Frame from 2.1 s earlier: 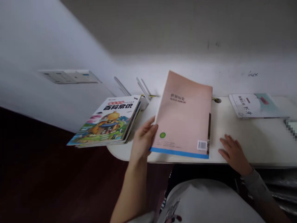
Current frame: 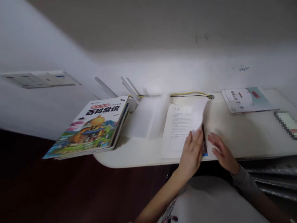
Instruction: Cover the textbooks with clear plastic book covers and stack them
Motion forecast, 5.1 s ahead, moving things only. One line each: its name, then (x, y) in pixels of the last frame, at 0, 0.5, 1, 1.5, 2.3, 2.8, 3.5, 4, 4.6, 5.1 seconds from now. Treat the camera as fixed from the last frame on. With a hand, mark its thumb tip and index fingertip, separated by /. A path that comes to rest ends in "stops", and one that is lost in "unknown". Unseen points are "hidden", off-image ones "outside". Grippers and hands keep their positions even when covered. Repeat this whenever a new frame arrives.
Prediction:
pink world history textbook: (188, 129) (190, 127) (190, 129) (196, 128) (197, 128) (197, 128) (197, 128) (199, 128) (200, 130) (201, 130)
clear plastic book cover: (211, 127) (211, 127) (211, 127) (216, 125) (217, 125) (218, 124) (220, 124) (223, 124) (220, 127) (220, 129)
left hand: (200, 150)/(203, 135) (225, 167)/(230, 169) (183, 133)/(178, 122) (229, 149)/(228, 135) (231, 145)/(228, 133) (228, 146)/(227, 134) (233, 142)/(228, 130) (233, 142)/(229, 130) (238, 148)/(233, 135) (232, 136)/(230, 130)
right hand: (213, 149)/(211, 134) (216, 141)/(212, 138) (229, 138)/(227, 132) (236, 143)/(234, 135) (237, 145)/(234, 136) (237, 143)/(237, 135) (243, 142)/(238, 136) (248, 142)/(243, 141) (242, 142)/(243, 134) (240, 143)/(239, 135)

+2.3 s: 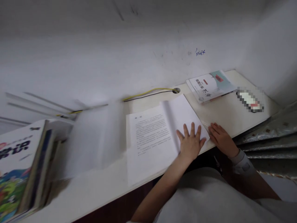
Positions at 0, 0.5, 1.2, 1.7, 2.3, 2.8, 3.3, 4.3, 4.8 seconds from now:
pink world history textbook: (166, 132) (166, 132) (167, 132) (169, 131) (171, 133) (172, 133) (174, 131) stops
clear plastic book cover: (188, 121) (189, 120) (191, 121) (193, 120) (192, 123) (192, 125) (193, 126) (194, 125) (195, 124)
left hand: (205, 139)/(201, 126) (203, 140)/(200, 128) (207, 134)/(201, 123) (207, 134)/(201, 123) (212, 139)/(206, 126) (204, 130)/(202, 123) (202, 120)/(197, 104) (200, 124)/(196, 112) (208, 139)/(202, 121)
right hand: (211, 136)/(207, 128) (210, 134)/(210, 126) (215, 132)/(210, 127) (219, 131)/(215, 130) (214, 132)/(214, 123) (213, 133)/(212, 125) (213, 133)/(211, 126) (215, 133)/(214, 125) (217, 121)/(216, 114)

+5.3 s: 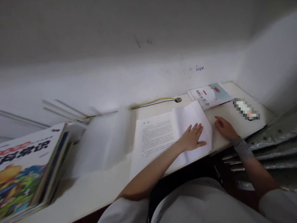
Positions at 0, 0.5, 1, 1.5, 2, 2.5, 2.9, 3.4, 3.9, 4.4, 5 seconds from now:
pink world history textbook: (176, 136) (176, 135) (178, 133) (180, 134) (180, 135) (179, 135) (178, 136) (176, 135) (200, 126) (206, 123) (195, 129)
clear plastic book cover: (196, 129) (195, 128) (194, 128) (188, 131) (183, 133) (171, 139) (171, 139) (171, 139) (175, 136) (179, 134) (172, 138)
left hand: (206, 142)/(202, 126) (206, 135)/(200, 123) (212, 136)/(204, 122) (208, 140)/(200, 125) (197, 138)/(195, 124) (132, 149)/(133, 147) (138, 152)/(143, 150) (171, 127)/(175, 123) (179, 145)/(172, 134) (177, 147)/(174, 137) (180, 141)/(176, 132)
right hand: (216, 124)/(214, 117) (218, 123)/(216, 118) (218, 123)/(216, 120) (219, 122)/(216, 120) (219, 123)/(217, 119) (184, 159)/(180, 149) (184, 159)/(180, 150) (196, 130)/(187, 127) (211, 125)/(209, 125) (221, 124)/(219, 121) (217, 122)/(214, 118)

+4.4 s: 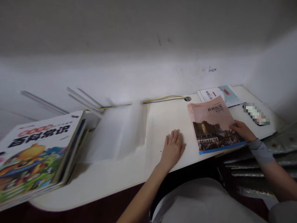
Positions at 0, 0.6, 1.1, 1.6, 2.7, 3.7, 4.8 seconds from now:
pink world history textbook: (215, 124) (203, 128) (205, 127) (206, 128) (199, 131) (207, 128) (206, 126)
clear plastic book cover: (188, 132) (181, 135) (183, 134) (185, 133) (182, 132) stops
left hand: (185, 144)/(182, 134) (188, 139)/(185, 130) (185, 133)/(182, 125) (187, 129)/(187, 126) (189, 129)/(185, 123) (188, 132)/(185, 123) (184, 133)/(186, 125)
right hand: (230, 126)/(228, 123) (225, 124)/(223, 119) (221, 122)/(219, 119) (221, 123)/(220, 124) (205, 133)/(204, 120) (221, 121)/(219, 119) (219, 120)/(217, 115)

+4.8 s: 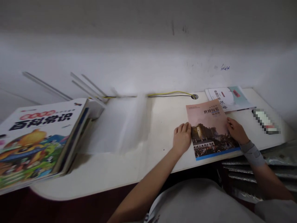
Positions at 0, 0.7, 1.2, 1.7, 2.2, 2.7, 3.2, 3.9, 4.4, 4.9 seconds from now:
pink world history textbook: (212, 128) (211, 128) (212, 127) (213, 128) (205, 131) (202, 132) (203, 132) (201, 133) stops
clear plastic book cover: (187, 132) (188, 131) (188, 131) (188, 131) (185, 134) (182, 134) (180, 135) (181, 136) stops
left hand: (188, 133)/(191, 125) (210, 138)/(212, 136) (225, 122)/(223, 128) unknown
right hand: (226, 123)/(225, 118) (230, 122)/(229, 116) (232, 124)/(227, 117) (233, 126)/(231, 116) (187, 144)/(183, 131) (181, 146)/(179, 134) (178, 149)/(178, 133) (172, 154)/(173, 138) (173, 132)/(174, 130) (172, 121)/(169, 114)

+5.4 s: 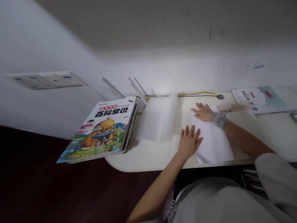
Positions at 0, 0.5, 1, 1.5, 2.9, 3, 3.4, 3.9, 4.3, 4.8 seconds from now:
pink world history textbook: (224, 131) (224, 131) (225, 129) (222, 131) (223, 134) (223, 134) (223, 134) (222, 133) (223, 137) (229, 140)
clear plastic book cover: (205, 134) (205, 133) (212, 131) (213, 133) (215, 135) (215, 135) (216, 135) (215, 135) (215, 138) (222, 143)
right hand: (194, 115)/(191, 109) (201, 129)/(196, 122) (217, 123)/(216, 113) (217, 128)/(215, 115) (222, 136)/(218, 122) (222, 137)/(217, 123) unknown

